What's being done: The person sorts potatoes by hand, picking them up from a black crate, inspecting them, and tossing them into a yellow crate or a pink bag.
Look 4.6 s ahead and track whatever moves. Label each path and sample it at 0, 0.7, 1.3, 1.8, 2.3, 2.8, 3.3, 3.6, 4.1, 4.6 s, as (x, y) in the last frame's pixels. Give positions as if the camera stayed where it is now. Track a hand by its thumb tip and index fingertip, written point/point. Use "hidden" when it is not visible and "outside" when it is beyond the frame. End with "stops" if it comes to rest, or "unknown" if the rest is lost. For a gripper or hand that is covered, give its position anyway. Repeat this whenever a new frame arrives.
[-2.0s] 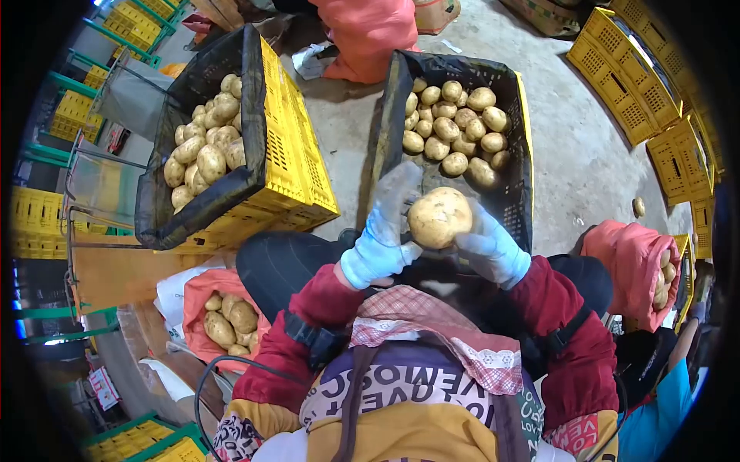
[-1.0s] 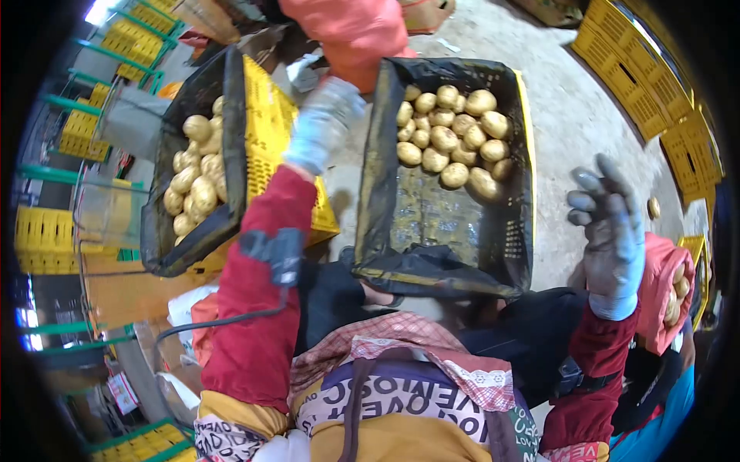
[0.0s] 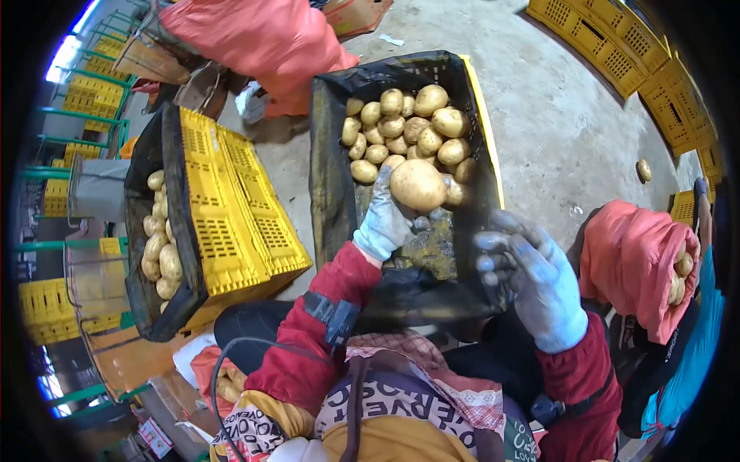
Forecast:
brown-speckled oval potato: (417, 186) (351, 317) (342, 306) (345, 310) hidden hidden hidden hidden hidden hidden
oblong potato with dark scuff: (450, 121) (450, 121) (450, 121) (450, 121) (450, 121) (450, 121) (448, 143) (401, 219) (349, 326) (355, 329)
left hand: (376, 164)/(427, 168) (342, 342)/(353, 299) (349, 340)/(336, 271) (357, 338)/(339, 275) (146, 210)/(160, 188) (447, 141)/(435, 110) (446, 129)/(448, 132) (363, 198)/(421, 205) (346, 347)/(320, 291) (365, 359)/(333, 310)
right hand: (521, 235)/(498, 217) (373, 334)/(374, 270) (360, 334)/(364, 271) (379, 312)/(363, 273) (476, 297)/(474, 236) (617, 250)/(593, 214) (602, 237)/(572, 208) (486, 251)/(469, 227) (372, 334)/(364, 301) (367, 351)/(359, 294)

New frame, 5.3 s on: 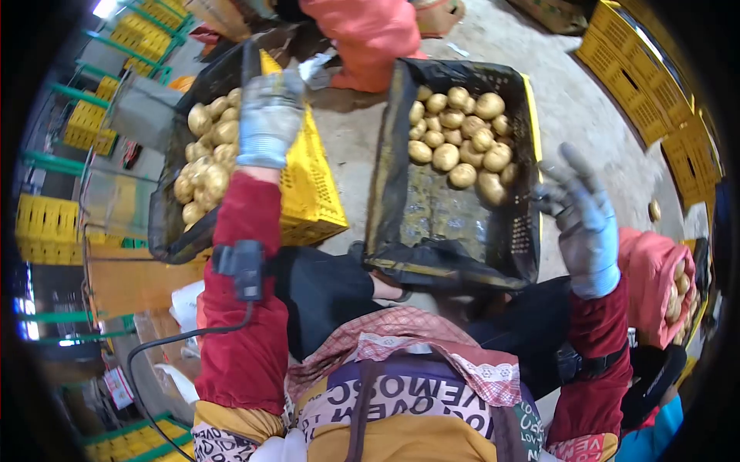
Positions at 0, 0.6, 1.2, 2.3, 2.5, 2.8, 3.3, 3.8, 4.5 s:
smooth oval potato: (482, 139) (482, 137) (472, 200) (420, 256) (418, 254) (394, 216) hidden hidden hidden
large pale oval potato: (497, 157) (497, 157) (497, 157) (497, 157) (497, 157) (497, 157) (497, 157) (497, 149) (448, 205)
left hand: (275, 93)/(288, 87) (491, 142)/(468, 125) (463, 164)/(481, 190) (413, 288)/(416, 231) (413, 289)/(415, 230) (378, 239)/(381, 205) (424, 131)/(423, 126) (505, 162)/(492, 137) (427, 175)/(457, 194)
right hand: (573, 186)/(562, 154) (637, 198)/(618, 185) (528, 199)/(508, 197) (440, 272)/(442, 228) (438, 270)/(440, 226) (443, 261)/(443, 217) (617, 183)/(601, 159) (633, 196)/(610, 184) (497, 201)/(485, 195)

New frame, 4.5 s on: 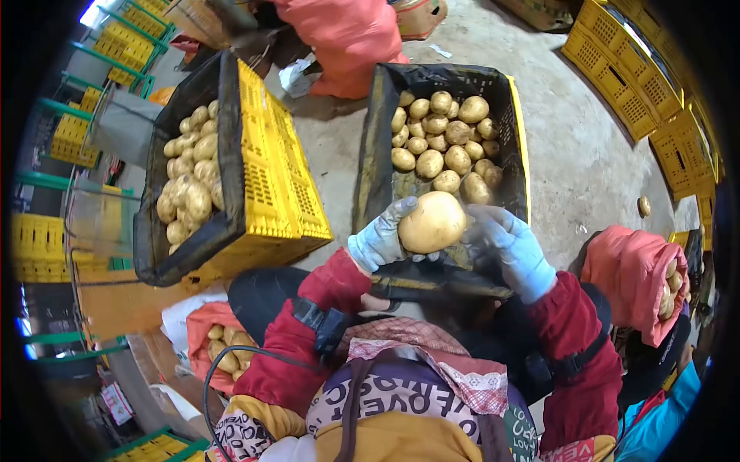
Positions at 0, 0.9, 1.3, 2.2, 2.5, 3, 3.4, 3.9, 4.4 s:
large pale oval potato: (432, 222) (400, 267) (403, 257) (188, 131) hidden hidden hidden hidden hidden
small brownish potato: (493, 177) (493, 177) (493, 177) (493, 177) (493, 177) (484, 186) (478, 192) (417, 248) (401, 266)
left hand: (409, 193)/(441, 209) (389, 293)/(393, 240) (395, 296)/(382, 213) (190, 156)/(213, 137) (402, 162)/(403, 161) (498, 164)/(492, 165) (476, 195)/(482, 192) (380, 224)/(428, 228) (393, 297)/(393, 239)
right hand: (484, 220)/(471, 211) (425, 290)/(433, 232) (426, 288)/(430, 232) (471, 244)/(469, 205) (618, 199)/(600, 170) (643, 221)/(619, 206) (622, 219)/(597, 198) (459, 233)/(445, 224) (415, 281)/(412, 247)

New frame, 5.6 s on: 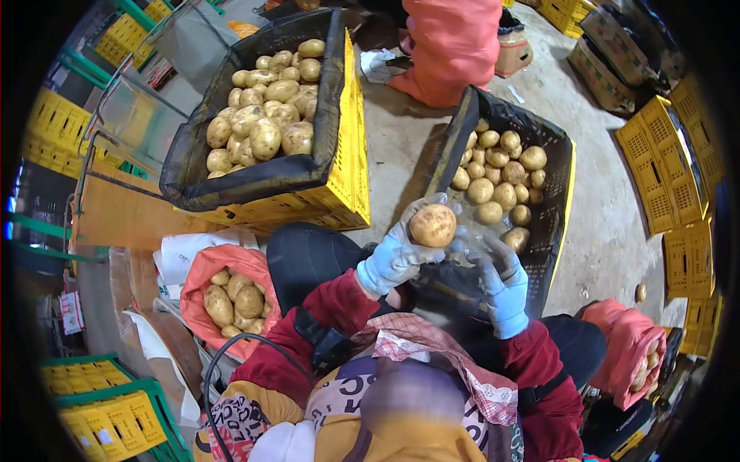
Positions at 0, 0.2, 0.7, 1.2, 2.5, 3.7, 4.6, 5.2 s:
small brownish potato: (432, 225) (422, 225) (219, 131) hidden hidden hidden hidden hidden
plump yellow potato: (489, 213) (489, 213) (489, 213) (489, 213) (494, 244) (485, 262) (359, 146) hidden
left hand: (440, 254)/(442, 199) (436, 250)/(430, 194) (232, 123)/(242, 112) (389, 82)/(396, 79) (507, 246)/(493, 238) (477, 292)/(484, 235) (375, 184)/(373, 180) (512, 251)/(504, 225)
right hand: (481, 262)/(485, 239) (469, 263)/(473, 243) (469, 260)/(470, 238) (469, 268)/(467, 246) (610, 259)/(589, 247) (493, 290)/(511, 245) (504, 285)/(508, 245) (639, 273)/(627, 254)

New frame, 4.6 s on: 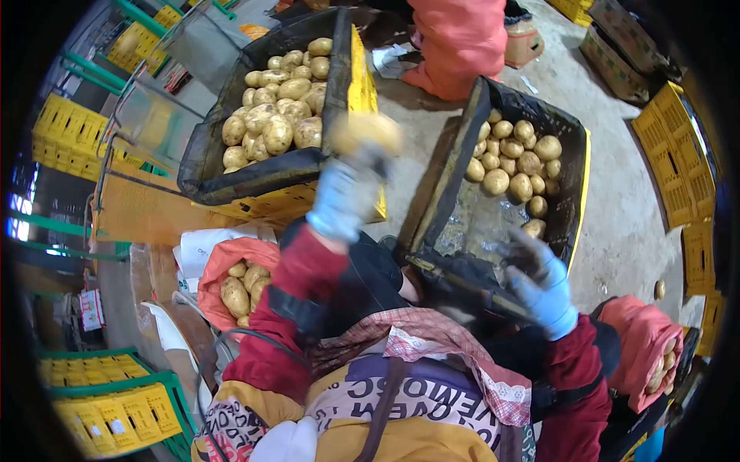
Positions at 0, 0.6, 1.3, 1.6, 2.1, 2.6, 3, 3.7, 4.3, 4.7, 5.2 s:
long potato with brown patch: (532, 231) (538, 233) (542, 222) (539, 237) (495, 259) (501, 259) (499, 259) (505, 239) (501, 248) (498, 255) (468, 238)
left hand: (380, 173)/(378, 169) (528, 243)/(520, 217) (526, 199)/(546, 223) (509, 192)/(537, 226) (480, 245)/(486, 251) (488, 248)/(508, 264) (496, 290)/(487, 232) (489, 264)/(493, 236) (480, 278)/(485, 204) (489, 285)/(494, 219) (461, 271)/(461, 209)
right hand: (511, 273)/(515, 231) (655, 263)/(642, 243) (627, 248)/(614, 233) (580, 227)/(555, 220) (530, 252)/(506, 242) (529, 251)/(508, 243) (527, 251)/(506, 243) (536, 254)/(533, 225) (514, 282)/(510, 236) (501, 293)/(505, 244) (469, 280)/(497, 226)

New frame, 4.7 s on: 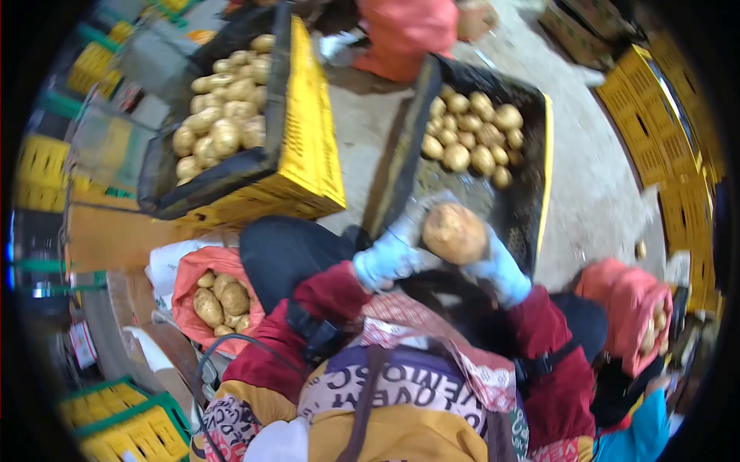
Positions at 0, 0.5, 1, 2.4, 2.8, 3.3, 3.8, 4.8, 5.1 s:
long potato with brown patch: (454, 233) (423, 219) (411, 216) (440, 233) (419, 226) (173, 306) (214, 281) hidden hidden
left hand: (448, 266)/(448, 196) (418, 254)/(412, 189) (409, 229)/(414, 190) (443, 258)/(441, 201) (414, 245)/(418, 197) (169, 301)/(166, 284) (209, 288)/(200, 279) (453, 148)/(452, 130) (453, 146)/(443, 136)
right hand: (464, 273)/(464, 220) (427, 263)/(452, 203) (436, 232)/(447, 211) (470, 206)/(460, 209) (470, 207)/(463, 209) (470, 226)/(461, 222) (481, 225)/(470, 222) (627, 208)/(605, 201) (612, 190)/(588, 187)

